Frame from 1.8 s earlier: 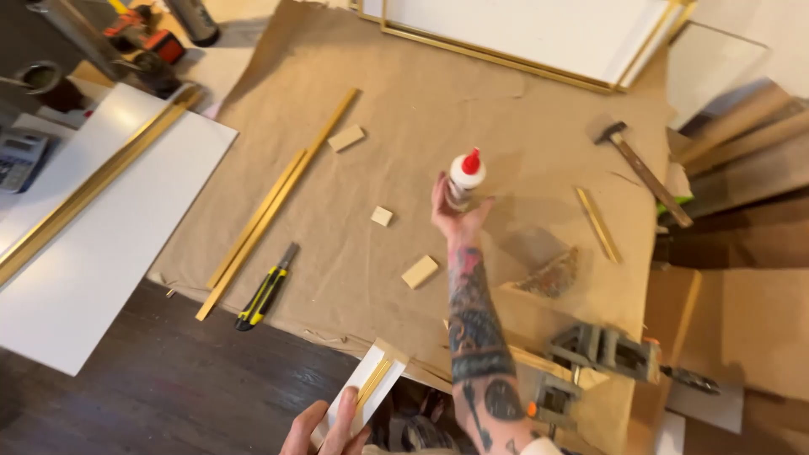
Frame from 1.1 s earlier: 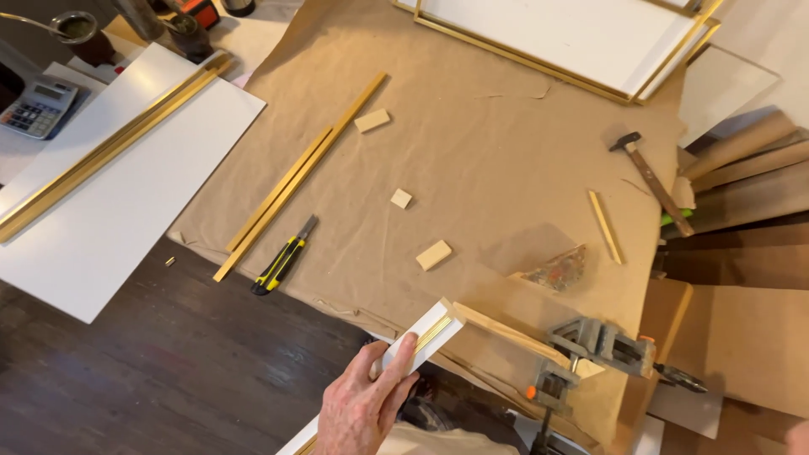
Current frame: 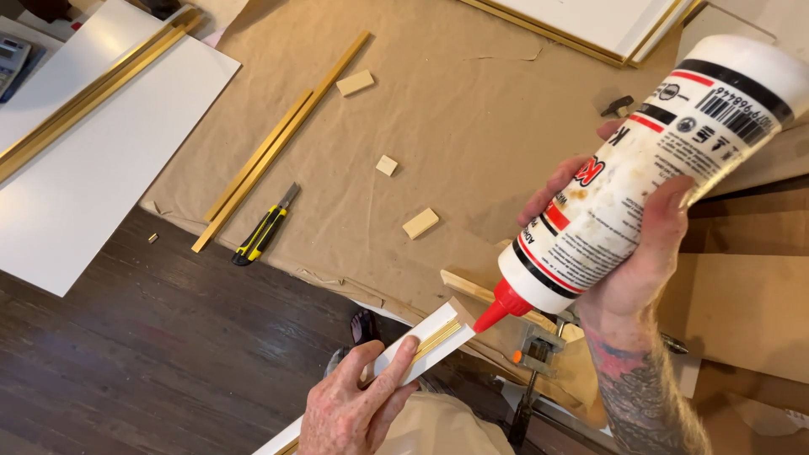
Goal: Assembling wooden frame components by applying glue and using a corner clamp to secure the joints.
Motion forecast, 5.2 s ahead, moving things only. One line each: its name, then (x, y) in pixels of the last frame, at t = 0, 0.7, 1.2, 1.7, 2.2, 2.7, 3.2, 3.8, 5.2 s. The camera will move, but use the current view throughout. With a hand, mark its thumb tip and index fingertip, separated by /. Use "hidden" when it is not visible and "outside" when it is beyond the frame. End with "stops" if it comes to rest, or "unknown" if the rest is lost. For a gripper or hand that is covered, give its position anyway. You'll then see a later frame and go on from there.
white glue bottle with red nozzle: (638, 183) (641, 183) (631, 175) (612, 159) (587, 138) (536, 66) (382, 121) (341, 56) outside
long white and gold frame molding: (386, 364) (388, 370) (386, 372) (385, 374) (379, 369) (353, 330) (300, 307) (274, 296) (304, 307)
short white and gold frame molding: (417, 360) (422, 366) (420, 369) (419, 371) (413, 368) (383, 332) (321, 307) (300, 292) (339, 303)
left hand: (407, 377)/(408, 343) (413, 384)/(411, 349) (411, 389)/(409, 351) (407, 393)/(406, 355) (403, 391)/(400, 352) (374, 352)/(371, 315) (311, 328)/(303, 290) (299, 315)/(283, 277) (335, 327)/(320, 283)
right hand: (676, 191)/(602, 138) (680, 186)/(594, 140) (669, 177)/(586, 133) (651, 162)/(571, 124) (623, 140)/(553, 109) (572, 49)/(522, 34) (373, 129)/(372, 125) (352, 99)/(352, 59) outside/(343, 9)

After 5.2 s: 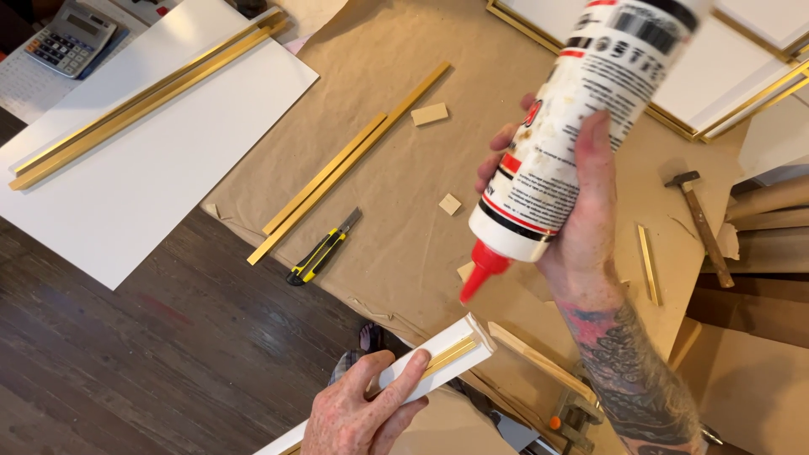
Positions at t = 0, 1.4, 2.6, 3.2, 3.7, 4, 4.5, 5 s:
white glue bottle with red nozzle: (575, 126) (445, 150) stops
long white and gold frame molding: (394, 373) (419, 405) outside outside outside outside outside outside
short white and gold frame molding: (431, 375) (451, 415) outside outside outside outside outside outside
left hand: (419, 396)/(418, 355) (431, 429)/(442, 394) outside outside outside outside outside outside
right hand: (599, 122)/(527, 110) (561, 332)/(527, 325) outside outside outside outside outside outside

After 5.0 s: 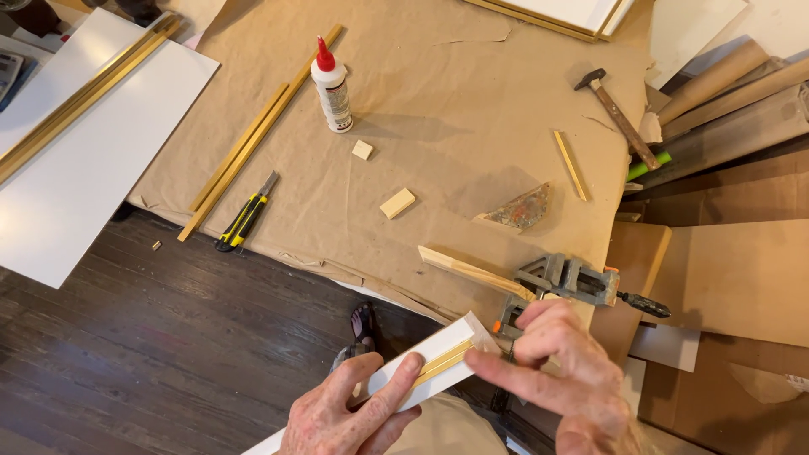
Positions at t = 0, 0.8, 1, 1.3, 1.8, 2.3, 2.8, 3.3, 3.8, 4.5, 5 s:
long white and gold frame molding: (386, 375) (387, 373) (386, 374) (385, 374) (389, 378) (387, 376) (388, 379) (375, 342) (381, 329) (313, 203) (477, 177)
short white and gold frame molding: (426, 384) (429, 380) (429, 384) (428, 384) (433, 390) (429, 386) (432, 390) (404, 361) (409, 345) (407, 344) (503, 306)
left hand: (410, 399)/(413, 364) (406, 398)/(409, 361) (406, 400)/(409, 363) (404, 401)/(408, 363) (411, 404)/(413, 368) (406, 403)/(408, 368) (409, 413)/(413, 367) (374, 393)/(370, 348) (366, 378)/(379, 335) (468, 410)/(485, 417) (509, 380)/(531, 383)
right hand: (576, 441)/(478, 359) (650, 418)/(519, 374) (631, 404)/(511, 357) (623, 403)/(509, 360) (631, 409)/(491, 335) (638, 341)/(525, 346) (595, 444)/(511, 373) (403, 379)/(396, 352) (386, 373)/(375, 348) (410, 350)/(414, 258) (495, 300)/(509, 226)

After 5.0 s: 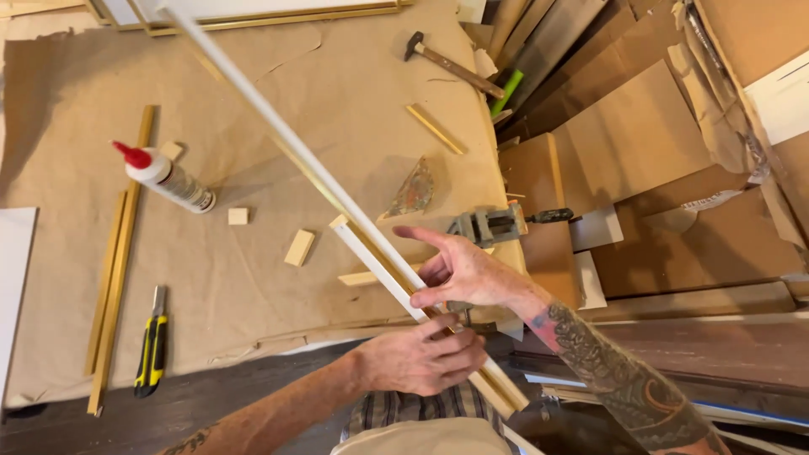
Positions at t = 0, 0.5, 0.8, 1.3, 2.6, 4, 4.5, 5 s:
long white and gold frame molding: (339, 202) (460, 130) (465, 133) (455, 131) (454, 110) (448, 131) (455, 148) (456, 149)
short white and gold frame molding: (417, 310) (414, 244) (387, 257) (391, 260) (390, 260) (390, 260) (382, 273) (382, 274)
hammer with wooden handle: (454, 68) (454, 68) (454, 68) (454, 68) (440, 78) (321, 67) (321, 67) hidden
small gold trim offcut: (435, 129) (435, 129) (435, 129) (435, 129) (435, 129) (421, 79) (417, 90) hidden
mitered pine wood strip: (398, 273) (398, 273) (398, 273) (398, 273) (398, 273) (398, 273) (398, 273) (418, 274)
left hand: (464, 363)/(483, 354) (432, 258)/(445, 249) (407, 261)/(413, 257) (411, 263)/(414, 263) (417, 82)/(431, 69) (392, 116)/(394, 91) (414, 288)/(413, 266) (406, 285)/(417, 270)
right hand: (411, 305)/(393, 229) (473, 182)/(483, 139) (468, 165)/(480, 130) (457, 159)/(470, 124) (453, 153)/(479, 116) (446, 166)/(466, 135) (456, 173)/(473, 146) (454, 167)/(472, 145)

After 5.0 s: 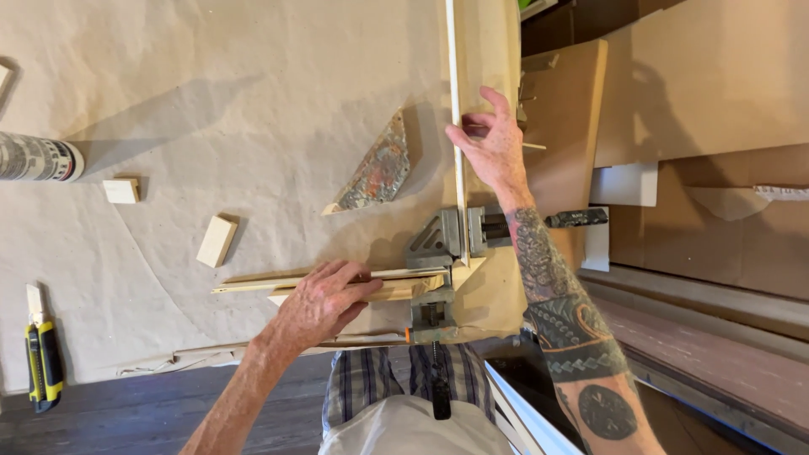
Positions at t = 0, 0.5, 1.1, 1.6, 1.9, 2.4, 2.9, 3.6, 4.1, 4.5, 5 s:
long white and gold frame molding: (455, 95) (453, 101) (453, 103) (453, 104) (453, 109) (451, 112) (456, 125) stops
mitered pine wood strip: (377, 291) (411, 286) stops
rusty triangular metal plate: (378, 171) (378, 171) (378, 171) (427, 210) (432, 224) (433, 239) (436, 245) (430, 250) (428, 249) (433, 239) (433, 237)
left hand: (361, 302)/(376, 286) (428, 307)/(435, 284) (367, 225)/(366, 201) (405, 221)/(409, 189) (402, 242)/(410, 209) (411, 256)/(417, 223) (365, 308)/(374, 274) (355, 308)/(371, 282) (356, 306)/(370, 277) (393, 259)/(390, 231) (407, 266)/(374, 269)
right hand: (447, 129)/(481, 90) (446, 127)/(480, 86) (455, 137)/(478, 88) (453, 138)/(475, 94) (453, 140)/(474, 97) (453, 142)/(473, 98) (432, 241)/(409, 180) (433, 258)/(407, 203) (430, 256)/(416, 204) (463, 373)/(418, 382) (435, 384)/(418, 389)

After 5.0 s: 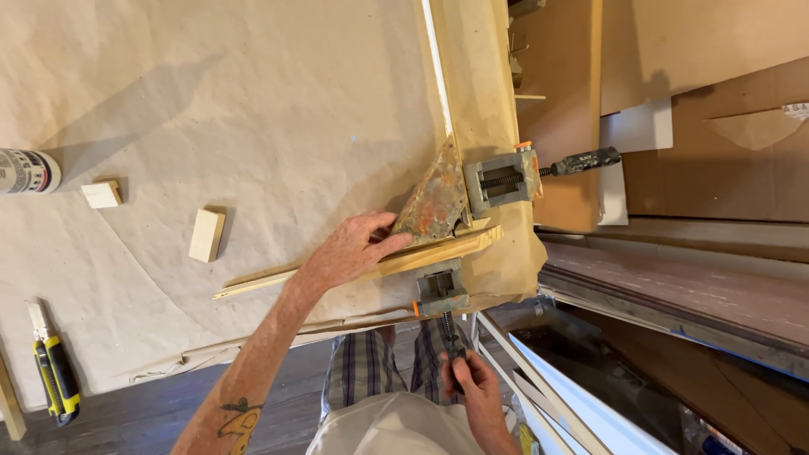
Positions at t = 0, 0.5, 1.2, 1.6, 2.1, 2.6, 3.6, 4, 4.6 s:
rusty triangular metal plate: (432, 202) (436, 201) (434, 204) (424, 218) (437, 204) stops
left hand: (409, 237)/(374, 244) (402, 237)/(395, 215) (356, 253)/(383, 237) (363, 252)/(377, 234) (374, 260)/(370, 236) (418, 259)/(439, 256) (438, 260)/(441, 258) stops
right hand: (455, 358)/(439, 365) (475, 352)/(437, 358) (460, 347)/(472, 337) (428, 240)/(399, 196) (501, 279)/(497, 263) (447, 378)/(466, 353) (444, 379)/(463, 369) (458, 369)/(440, 376) (469, 372)/(442, 395)

